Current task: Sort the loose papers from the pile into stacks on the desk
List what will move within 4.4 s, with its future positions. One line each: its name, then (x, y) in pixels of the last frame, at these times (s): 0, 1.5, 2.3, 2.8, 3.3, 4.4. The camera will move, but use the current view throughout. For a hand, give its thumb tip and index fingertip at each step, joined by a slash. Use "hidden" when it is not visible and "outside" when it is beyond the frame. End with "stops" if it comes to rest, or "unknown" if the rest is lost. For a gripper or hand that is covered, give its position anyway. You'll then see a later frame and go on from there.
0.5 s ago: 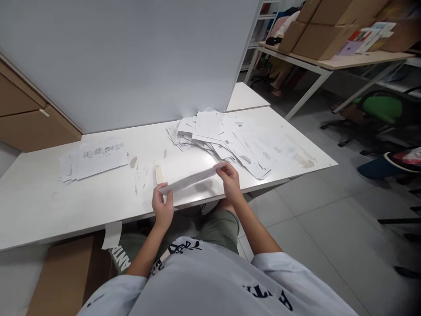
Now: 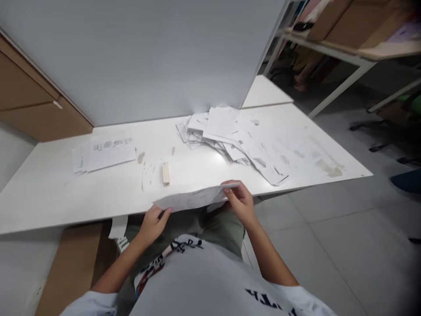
printed paper set with table: (196, 197) (195, 187) (195, 204) (146, 167) (114, 142) (110, 146)
left hand: (172, 212)/(170, 211) (175, 157)/(180, 156) (164, 205)/(164, 189) unknown
right hand: (224, 189)/(223, 188) (214, 179)/(213, 180) (228, 195)/(225, 193) (226, 184)/(226, 183) (281, 163)/(290, 160) (286, 172)/(280, 167)

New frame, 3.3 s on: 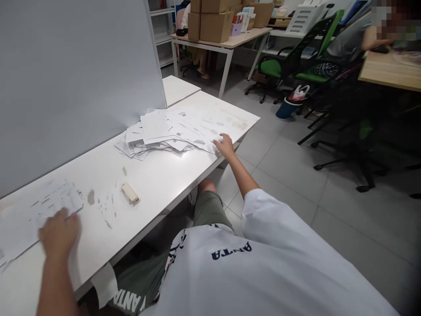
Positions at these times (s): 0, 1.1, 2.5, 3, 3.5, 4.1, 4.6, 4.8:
printed paper set with table: (45, 207) (42, 216) stops
paper set with oval stamp: hidden hidden (194, 165) (194, 169) (173, 186) (177, 177) (175, 177) (169, 186)
left hand: (87, 211)/(72, 207) (79, 206)/(67, 208) (189, 192)/(188, 177) (189, 194)/(194, 191) (181, 203)/(183, 203) (188, 201)/(181, 199) (150, 190)/(148, 189) (145, 204)/(138, 203)
right hand: (214, 142)/(218, 137) (220, 146)/(216, 144) (222, 163)/(224, 160) (213, 143)/(213, 144) (225, 154)/(230, 153) (190, 179)/(189, 174) (192, 172)/(193, 169) (187, 174)/(189, 171)

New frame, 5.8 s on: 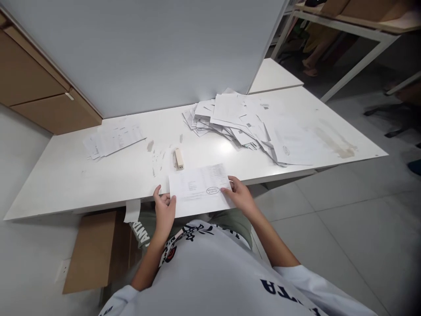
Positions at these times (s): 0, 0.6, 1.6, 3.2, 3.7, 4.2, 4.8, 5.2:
paper set with oval stamp: (199, 190) (208, 178) (208, 176) (126, 131) stops
large sheet with QR code and round seal: hidden hidden hidden hidden hidden (272, 115) (234, 153) (222, 154)
left hand: (173, 195)/(161, 185) (168, 171)/(168, 166) (189, 143)/(191, 140) unknown
right hand: (222, 187)/(223, 179) (228, 176)/(229, 169) (227, 172)/(229, 165) (272, 149)/(274, 144) (289, 149)/(290, 147) (284, 139)/(281, 140) (229, 192)/(228, 192) (234, 203)/(230, 198)

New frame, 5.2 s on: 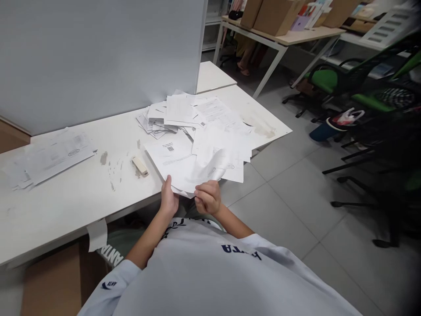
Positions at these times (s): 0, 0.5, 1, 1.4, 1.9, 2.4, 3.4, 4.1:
paper set with table and oval stamp: (225, 162) (225, 162) (222, 162) (230, 174) (224, 151) (189, 176) (168, 176) (168, 181)
large sheet with QR code and round seal: (174, 158) (172, 159) (203, 73) (195, 112) (193, 118) stops
left hand: (170, 175)/(175, 173) (176, 178)/(173, 177) (173, 100)/(173, 98) (174, 111)/(173, 114) (160, 156)/(166, 151) (184, 183)/(181, 171) (144, 184)/(136, 178) (145, 191)/(144, 186)
right hand: (193, 200)/(189, 197) (198, 188)/(195, 181) (234, 172)/(235, 174) (245, 180)/(242, 180) (236, 168)/(233, 163) (199, 190)/(205, 193) (190, 165)/(191, 163) (190, 174)/(191, 174)

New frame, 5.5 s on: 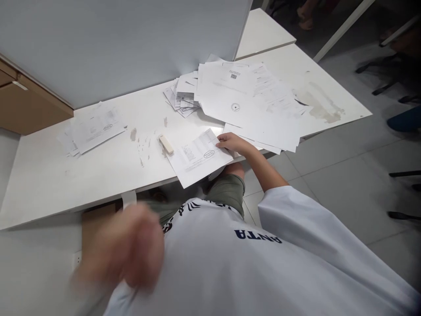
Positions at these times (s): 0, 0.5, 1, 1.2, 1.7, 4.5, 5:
paper set with table and oval stamp: (199, 157) (199, 153) (199, 152) (198, 151) (199, 154) (92, 127) (92, 127)
stamped printed forms: hidden hidden hidden hidden hidden (253, 125) (242, 133)
white printed sheet: hidden hidden hidden hidden hidden (306, 115) (285, 135)
right hand: (216, 145)/(216, 145) (215, 144)/(218, 144) (216, 143)/(220, 143) (218, 142)/(219, 142) (219, 141)/(216, 142) (337, 138)/(339, 136) (275, 146)/(272, 146)

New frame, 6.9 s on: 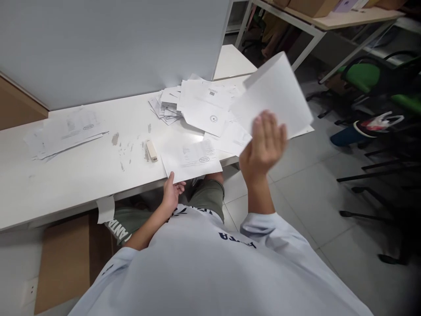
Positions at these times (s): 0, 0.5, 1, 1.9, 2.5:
stamped printed forms: (192, 160) (185, 161) (188, 179) (185, 176) (182, 160)
white paper sheet: (273, 98) (245, 141) stops
left hand: (175, 171)/(179, 177) (176, 182)/(177, 182) (174, 199)/(175, 195) (166, 189)/(163, 183) (160, 171)/(152, 160)
right hand: (254, 138)/(255, 117) (216, 145)/(217, 137) (204, 179)/(207, 175) (200, 167)/(209, 174) (202, 154)/(204, 151)

